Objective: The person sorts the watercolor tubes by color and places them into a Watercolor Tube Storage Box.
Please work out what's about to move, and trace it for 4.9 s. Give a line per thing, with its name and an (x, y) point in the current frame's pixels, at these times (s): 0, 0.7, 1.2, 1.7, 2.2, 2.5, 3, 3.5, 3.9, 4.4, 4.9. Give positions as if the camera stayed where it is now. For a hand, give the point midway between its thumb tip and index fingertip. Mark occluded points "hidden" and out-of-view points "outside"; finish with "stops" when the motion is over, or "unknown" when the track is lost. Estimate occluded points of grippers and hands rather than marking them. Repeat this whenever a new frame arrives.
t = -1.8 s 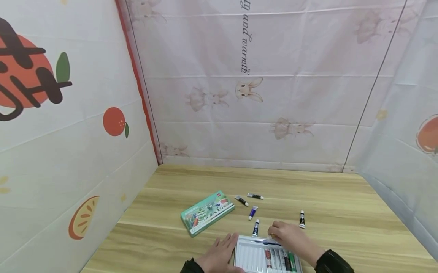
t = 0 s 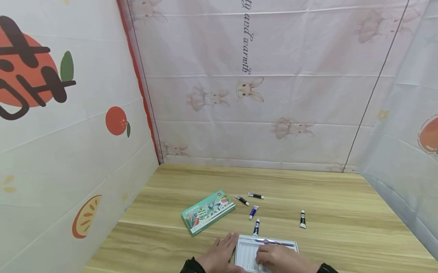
black paint tube: (302, 219) (302, 219) (303, 222) (304, 226) (303, 227) (311, 240) (314, 241) (311, 241) (308, 238) (295, 239) (280, 245)
right hand: (254, 265) (258, 265) (295, 224) (298, 227) (298, 226) (300, 232) (310, 237) (304, 240) (302, 237) (288, 239) (272, 244)

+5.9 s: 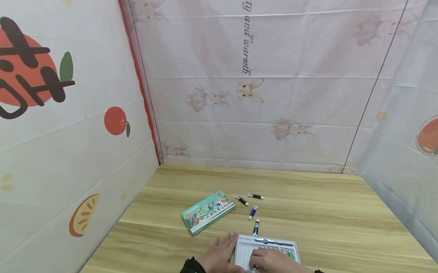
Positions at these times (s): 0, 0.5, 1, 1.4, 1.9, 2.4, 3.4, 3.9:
black paint tube: (255, 267) (257, 262) (258, 258) stops
dark paint tube: (256, 196) (256, 196) (256, 196) (256, 196) (252, 197) (262, 201) (280, 227) (280, 227)
right hand: (248, 269) (253, 264) (251, 264) (252, 240) (251, 200) (260, 204) (275, 227) (273, 228)

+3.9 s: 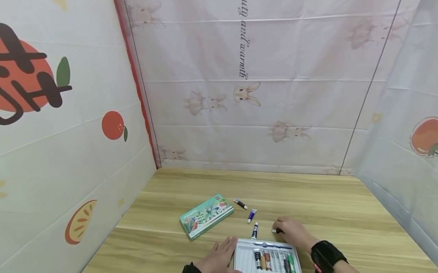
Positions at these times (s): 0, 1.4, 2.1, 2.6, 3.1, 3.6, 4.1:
dark paint tube: (279, 231) (254, 249) (250, 265) (250, 265) (251, 263) (253, 262) (254, 261)
right hand: (272, 232) (249, 250) (242, 265) (243, 268) (246, 267) (247, 267) (246, 249)

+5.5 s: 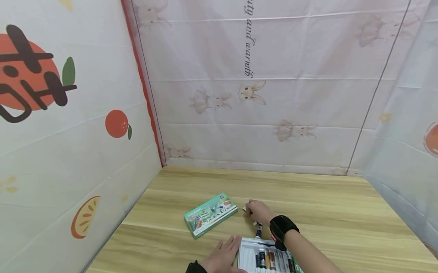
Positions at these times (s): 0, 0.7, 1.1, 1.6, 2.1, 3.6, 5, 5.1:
dark green-black paint tube: (247, 211) (251, 219) (251, 220) (253, 219) (254, 238) (252, 262) stops
violet-blue paint tube: (256, 221) (256, 221) (256, 221) (256, 221) (256, 221) (256, 221) (265, 229) (265, 230)
right hand: (246, 214) (248, 219) (249, 221) (248, 221) (248, 238) (245, 261) (257, 229) (259, 229)

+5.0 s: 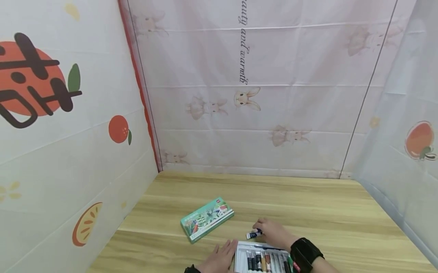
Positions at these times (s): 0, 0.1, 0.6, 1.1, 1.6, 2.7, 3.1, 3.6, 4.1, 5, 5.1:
violet-blue paint tube: (259, 230) (260, 231) (265, 231) (270, 230) (261, 235) (245, 265) (244, 265) (244, 265) (245, 266) (246, 262) (246, 262)
right hand: (253, 232) (255, 232) (260, 234) (265, 231) (255, 233) outside (238, 270) (238, 266) (238, 268) (258, 241) (260, 241)

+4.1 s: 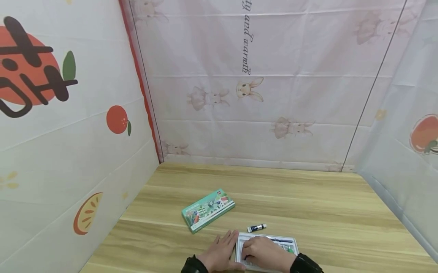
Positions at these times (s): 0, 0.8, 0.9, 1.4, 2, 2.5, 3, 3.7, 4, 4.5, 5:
navy blue paint tube: (257, 227) (258, 228) (261, 227) (273, 228) (275, 227) (265, 227) (250, 237) (243, 254) stops
right hand: (239, 259) (258, 233) (260, 233) (266, 231) (269, 227) (258, 229) (246, 238) (238, 253) (240, 248) stops

